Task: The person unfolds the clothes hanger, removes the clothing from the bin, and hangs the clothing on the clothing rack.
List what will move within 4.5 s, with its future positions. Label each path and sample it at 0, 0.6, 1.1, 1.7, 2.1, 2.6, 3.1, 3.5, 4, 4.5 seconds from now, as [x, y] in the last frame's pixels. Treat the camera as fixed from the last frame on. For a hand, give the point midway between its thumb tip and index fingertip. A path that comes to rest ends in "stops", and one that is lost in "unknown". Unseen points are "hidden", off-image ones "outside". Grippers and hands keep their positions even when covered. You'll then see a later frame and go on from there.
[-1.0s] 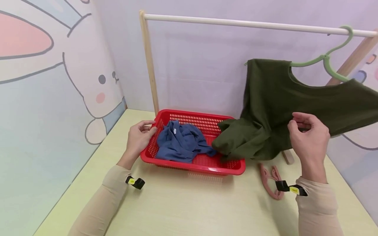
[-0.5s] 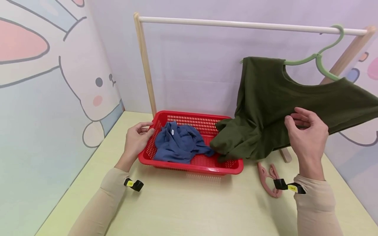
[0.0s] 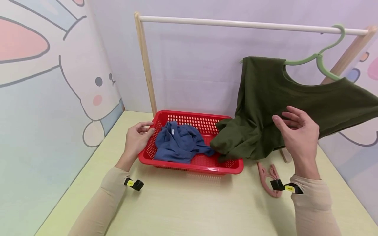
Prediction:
dark green shirt: [281, 106] [281, 106] [280, 106] [279, 107] [280, 107] [280, 107] [281, 106] [285, 106] [292, 106] [299, 107]
right hand: [284, 113] [249, 120] [235, 130] [236, 134] [236, 135] [237, 135] [247, 129] [265, 123] [283, 119] [294, 118]

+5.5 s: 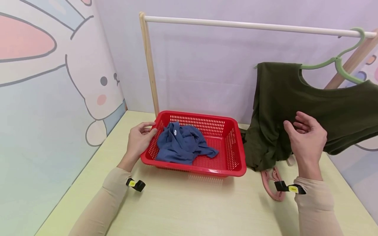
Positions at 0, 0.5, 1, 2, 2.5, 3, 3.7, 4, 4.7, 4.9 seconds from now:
pink folding hanger: [272, 182] [272, 182] [272, 182] [272, 182] [272, 182] [272, 182] [281, 183] [280, 183] [271, 188] [274, 188]
right hand: [295, 117] [310, 120] [320, 137] [286, 174] [279, 178] [276, 182] [285, 181] [287, 180] [279, 179] [276, 182]

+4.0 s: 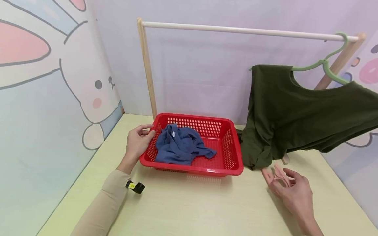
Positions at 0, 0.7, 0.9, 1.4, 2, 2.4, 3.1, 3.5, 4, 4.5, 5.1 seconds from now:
pink folding hanger: [277, 178] [269, 185] [270, 183] [271, 183] [280, 178] [289, 156] [269, 114] [255, 112] [251, 112] [250, 112] [241, 113]
left hand: [152, 129] [151, 128] [151, 128] [151, 128] [151, 128] [151, 128] [151, 129] [151, 129] [152, 128] [172, 115] [206, 111]
right hand: [282, 177] [275, 177] [272, 180] [272, 181] [281, 176] [291, 154] [271, 109] [257, 107] [252, 107] [251, 107] [242, 110]

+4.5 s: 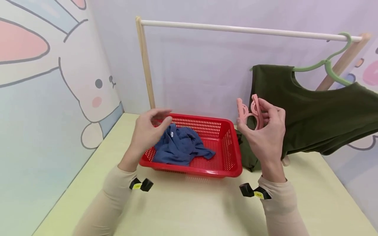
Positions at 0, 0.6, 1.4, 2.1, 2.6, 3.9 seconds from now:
pink folding hanger: [250, 114] [241, 115] [215, 127] [212, 141] [210, 138] [215, 120]
left hand: [170, 115] [205, 112] [208, 118] [211, 123] [200, 115] [179, 129]
right hand: [251, 108] [242, 111] [219, 121] [225, 129] [235, 125] [253, 115]

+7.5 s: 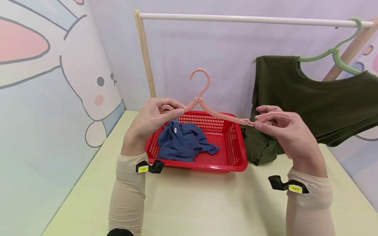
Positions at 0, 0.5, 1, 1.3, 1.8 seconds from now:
pink folding hanger: hidden [198, 98] [199, 97] [200, 99] [214, 110]

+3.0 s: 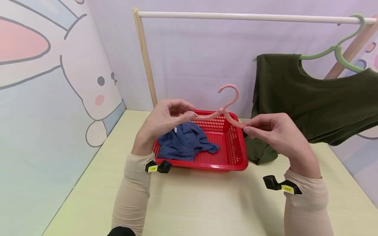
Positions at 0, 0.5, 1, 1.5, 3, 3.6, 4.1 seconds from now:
pink folding hanger: hidden [224, 109] [224, 110] [232, 105] [238, 104] [239, 105] [247, 113]

